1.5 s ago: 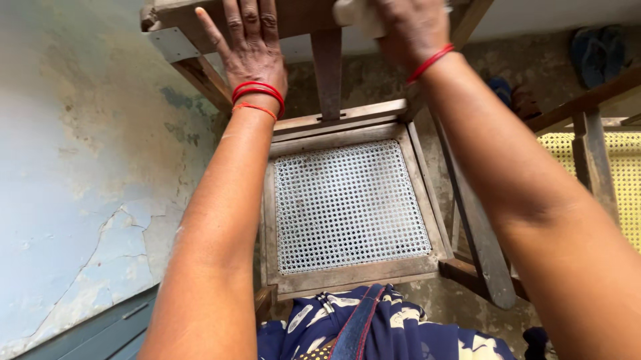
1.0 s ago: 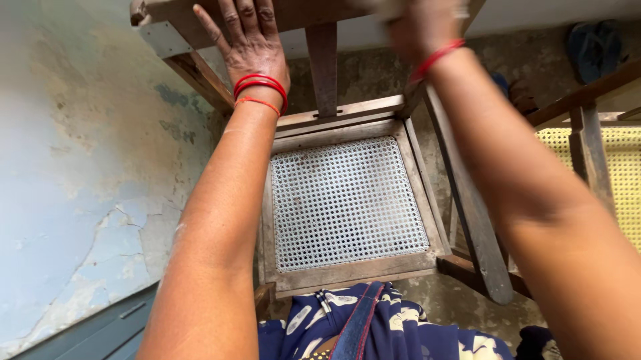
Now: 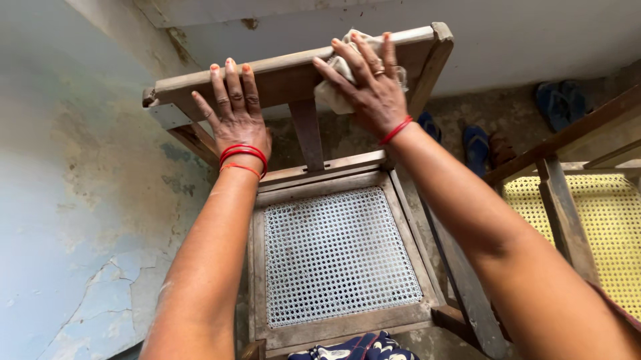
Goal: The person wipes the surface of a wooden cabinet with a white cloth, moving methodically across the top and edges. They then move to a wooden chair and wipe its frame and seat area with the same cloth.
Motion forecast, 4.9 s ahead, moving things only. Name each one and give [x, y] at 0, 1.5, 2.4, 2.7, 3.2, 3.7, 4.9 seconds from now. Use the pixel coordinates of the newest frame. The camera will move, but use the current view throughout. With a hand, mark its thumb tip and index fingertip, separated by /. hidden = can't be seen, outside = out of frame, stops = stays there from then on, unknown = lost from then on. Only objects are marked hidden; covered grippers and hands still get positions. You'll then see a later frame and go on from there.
white cloth: [353, 72] [431, 210] [468, 305] [456, 266] [427, 200] [473, 302] [418, 174]
right hand: [340, 88]/[322, 60] [432, 228]/[419, 200] [450, 321]/[455, 290] [439, 276]/[448, 238] [417, 209]/[427, 192] [461, 313]/[467, 283] [411, 185]/[420, 160]

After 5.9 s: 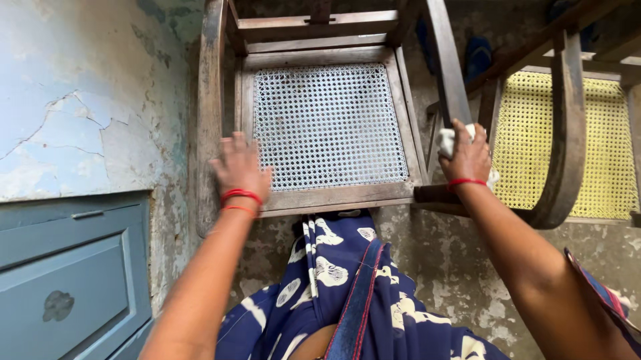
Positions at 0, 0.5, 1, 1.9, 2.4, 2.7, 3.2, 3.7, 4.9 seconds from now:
white cloth: [456, 145] [435, 47] [434, 25] [468, 173] [469, 185] [455, 150] [327, 199] [290, 208] [338, 213]
left hand: [272, 169]/[254, 139] [248, 146]/[221, 104] [235, 122]/[229, 92] [236, 160]/[230, 131] [232, 208]/[227, 185] [226, 214]/[227, 196] [227, 211]/[230, 194] [226, 211]/[232, 197] [229, 213]/[233, 200]
right hand: [442, 160]/[455, 121] [424, 71]/[427, 26] [422, 33]/[436, 17] [459, 187]/[469, 165] [460, 198]/[467, 174] [451, 158]/[460, 138] [325, 209]/[323, 183] [283, 217]/[272, 206] [321, 218]/[322, 205]

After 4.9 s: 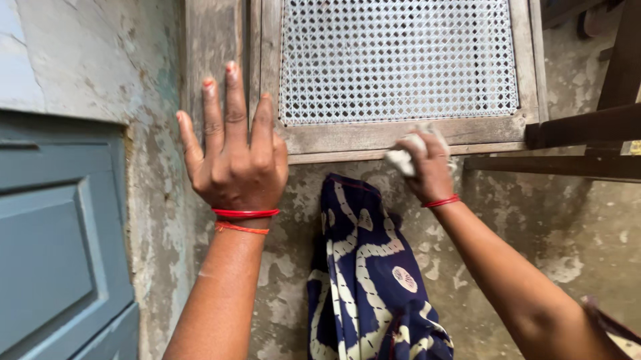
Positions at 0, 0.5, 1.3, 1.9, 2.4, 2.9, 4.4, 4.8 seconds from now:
white cloth: [416, 154] [307, 152] [308, 151] [395, 154] [393, 153] [338, 159] [307, 102] [301, 9]
left hand: [257, 126]/[264, 101] [254, 122]/[264, 97] [254, 125]/[264, 96] [253, 117]/[266, 94] [251, 127]/[265, 100] [255, 122]/[268, 100] outside outside
right hand: [386, 162]/[390, 140] [299, 165]/[286, 146] [293, 159]/[287, 137] [377, 161]/[370, 144] [380, 152]/[382, 137] [330, 156]/[322, 146] [251, 92]/[252, 75] [250, 0]/outside

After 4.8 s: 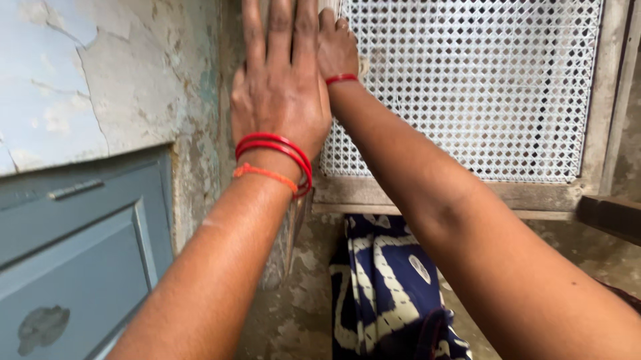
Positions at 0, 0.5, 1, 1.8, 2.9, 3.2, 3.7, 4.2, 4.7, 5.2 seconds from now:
white cloth: [353, 55] [318, 170] [327, 141] outside outside [572, 72] [538, 224] [506, 279] [441, 263] [441, 263]
right hand: [300, 46]/[307, 25] [318, 191]/[305, 170] [305, 149]/[300, 135] outside outside [561, 90]/[577, 63] [527, 242]/[546, 211] [494, 289]/[511, 265] [428, 204]/[433, 177] [315, 174]/[319, 118]

